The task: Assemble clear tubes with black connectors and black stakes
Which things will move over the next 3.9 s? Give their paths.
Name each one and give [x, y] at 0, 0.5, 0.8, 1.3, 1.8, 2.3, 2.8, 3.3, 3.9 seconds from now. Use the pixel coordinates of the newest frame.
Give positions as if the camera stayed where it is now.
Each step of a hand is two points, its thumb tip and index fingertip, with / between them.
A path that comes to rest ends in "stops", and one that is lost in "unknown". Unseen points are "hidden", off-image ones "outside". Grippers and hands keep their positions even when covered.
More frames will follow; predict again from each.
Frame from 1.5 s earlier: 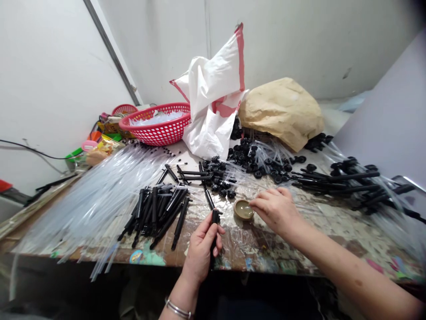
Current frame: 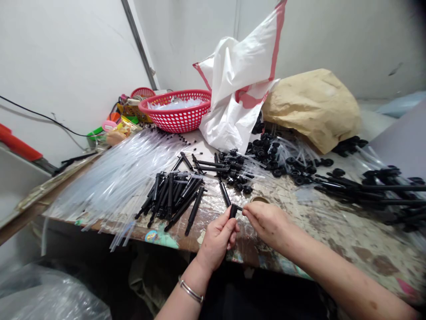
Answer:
black plastic stake: [231, 226] [232, 210] [194, 199] [195, 213] stops
black plastic stake: hidden hidden hidden hidden [196, 161] [241, 203] [270, 222] [253, 222] [232, 218]
short clear tube: [242, 210] [243, 189] [209, 166] [208, 193] hidden hidden hidden hidden hidden
left hand: [237, 218]/[243, 215] [220, 213]/[226, 200] [236, 222]/[235, 206] [232, 220]/[234, 208] [231, 221]/[234, 209] [219, 209]/[227, 207] unknown
right hand: [246, 210]/[248, 220] [247, 192]/[245, 200] [212, 166]/[211, 175] [202, 171]/[205, 177] [203, 166]/[205, 167] [254, 199]/[256, 205] [277, 225]/[275, 228] [262, 200]/[257, 202] [326, 208]/[325, 211]

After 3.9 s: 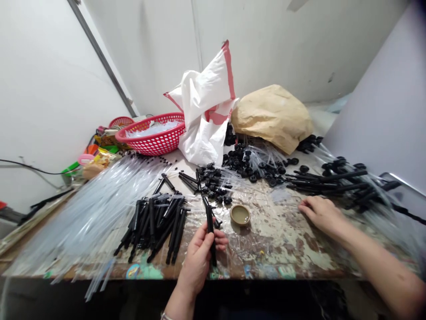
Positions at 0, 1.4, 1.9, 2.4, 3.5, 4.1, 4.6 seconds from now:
black plastic stake: [212, 236] [210, 244] [209, 245] [208, 243] [209, 242] [210, 238] [178, 236]
short clear tube: hidden [243, 210] [222, 221] [218, 220] [218, 223] [214, 212] hidden
left hand: [214, 232]/[216, 221] [212, 235]/[207, 216] [210, 234]/[209, 217] [209, 234]/[211, 219] [210, 236]/[214, 222] [206, 238]/[208, 218] [212, 238]/[213, 226]
right hand: [300, 206]/[301, 209] [247, 211]/[250, 216] [229, 221]/[227, 224] [224, 219]/[223, 221] [220, 222]/[222, 230] [217, 211]/[218, 219] [171, 195]/[174, 193]

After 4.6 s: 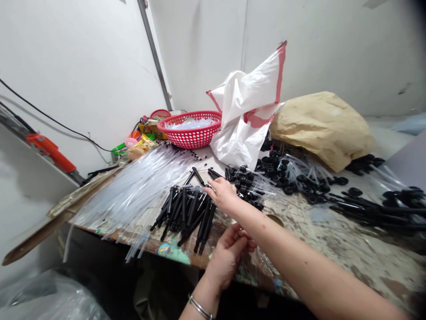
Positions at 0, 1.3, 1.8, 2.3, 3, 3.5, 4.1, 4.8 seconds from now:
black plastic stake: hidden [242, 246] [238, 245] [238, 244] [239, 244] [240, 243] [242, 242] [204, 195]
short clear tube: hidden hidden [341, 231] [279, 220] [261, 224] [256, 226] [253, 227] [221, 173]
left hand: [248, 237]/[247, 225] [253, 238]/[254, 229] [250, 231]/[248, 221] [247, 232]/[245, 218] [247, 232]/[249, 229] [246, 233]/[249, 228] [247, 233]/[253, 246] [239, 230]/[243, 221]
right hand: [208, 186]/[209, 185] [269, 224]/[262, 217] [350, 236]/[347, 241] [286, 221]/[280, 224] [271, 226]/[265, 226] [265, 227]/[260, 229] [256, 227]/[259, 240] [224, 173]/[219, 180]

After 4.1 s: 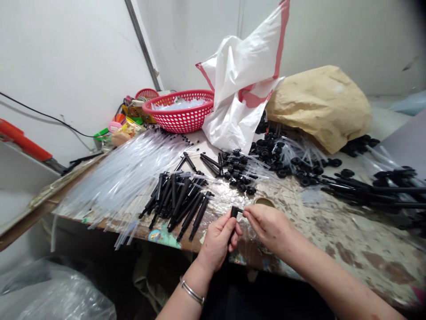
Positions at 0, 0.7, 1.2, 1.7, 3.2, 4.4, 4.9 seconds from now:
black plastic stake: [232, 227] [189, 182] hidden hidden hidden hidden hidden
black plastic stake: hidden hidden [209, 160] [209, 162] [237, 226] [234, 230] [233, 229]
short clear tube: [242, 212] [208, 157] hidden hidden hidden hidden hidden
short clear tube: hidden hidden hidden hidden hidden [269, 202] [256, 208]
left hand: [236, 218]/[242, 231] [227, 216]/[232, 206] [230, 217]/[235, 208] [230, 217]/[234, 209] [244, 220]/[242, 209] [240, 221]/[240, 208] [239, 221]/[239, 208]
right hand: [246, 213]/[248, 224] [211, 157]/[206, 165] [233, 157]/[231, 159] [217, 165]/[217, 165] [313, 185]/[305, 185] [276, 203]/[272, 206] [267, 209]/[258, 208]

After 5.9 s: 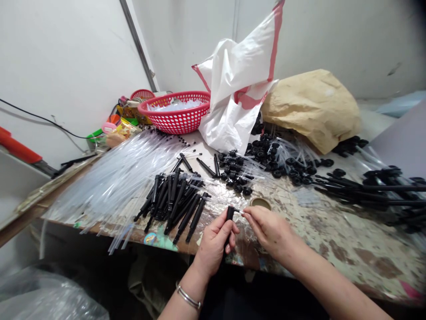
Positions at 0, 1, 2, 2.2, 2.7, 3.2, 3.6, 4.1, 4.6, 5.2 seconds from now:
black plastic stake: [228, 228] [229, 228] [199, 214] [199, 214] [199, 214] [199, 214] [199, 214] [208, 200] [217, 203] [217, 203]
black plastic stake: [206, 168] [206, 168] [206, 168] [206, 168] [206, 168] [206, 168] [206, 168] [206, 168] [201, 155] [258, 226]
left hand: [233, 222]/[235, 209] [234, 223]/[239, 219] [235, 224]/[236, 211] [236, 223]/[237, 212] [237, 226]/[238, 215] [167, 224]/[155, 211] [176, 203]/[160, 189] [178, 199]/[169, 188] [175, 196]/[163, 184] [258, 227]/[258, 213]
right hand: [246, 215]/[242, 219] [244, 215]/[243, 222] [235, 159]/[233, 157] [252, 165]/[253, 162] [258, 195]/[253, 188] [236, 266]/[230, 269] [209, 247]/[206, 218] [209, 179]/[208, 183] [209, 161]/[210, 159] [292, 204]/[278, 211]

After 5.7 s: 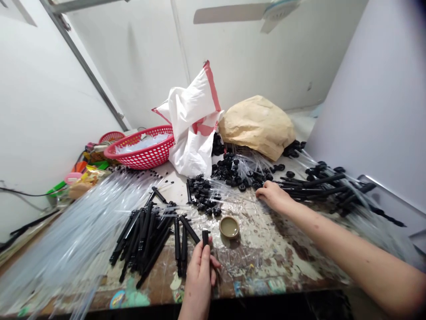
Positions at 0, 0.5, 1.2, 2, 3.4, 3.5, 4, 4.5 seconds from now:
black plastic stake: [206, 253] [197, 257] [210, 256] [205, 260] [195, 228] [179, 222] [173, 250] [172, 251]
short clear tube: hidden [263, 195] [231, 224] [215, 235] [206, 205] [194, 194] [173, 215] hidden
left hand: [210, 245]/[212, 238] [201, 251]/[202, 243] [214, 250]/[209, 233] [209, 252]/[209, 235] [205, 258]/[202, 234] [217, 266]/[212, 238] [210, 263]/[213, 245] [204, 263]/[213, 248]
right hand: [260, 196]/[257, 198] [263, 195]/[261, 198] [235, 222]/[238, 227] [222, 235]/[221, 237] [209, 208]/[210, 211] [195, 197]/[197, 202] [164, 203]/[169, 209] [166, 191]/[169, 193]

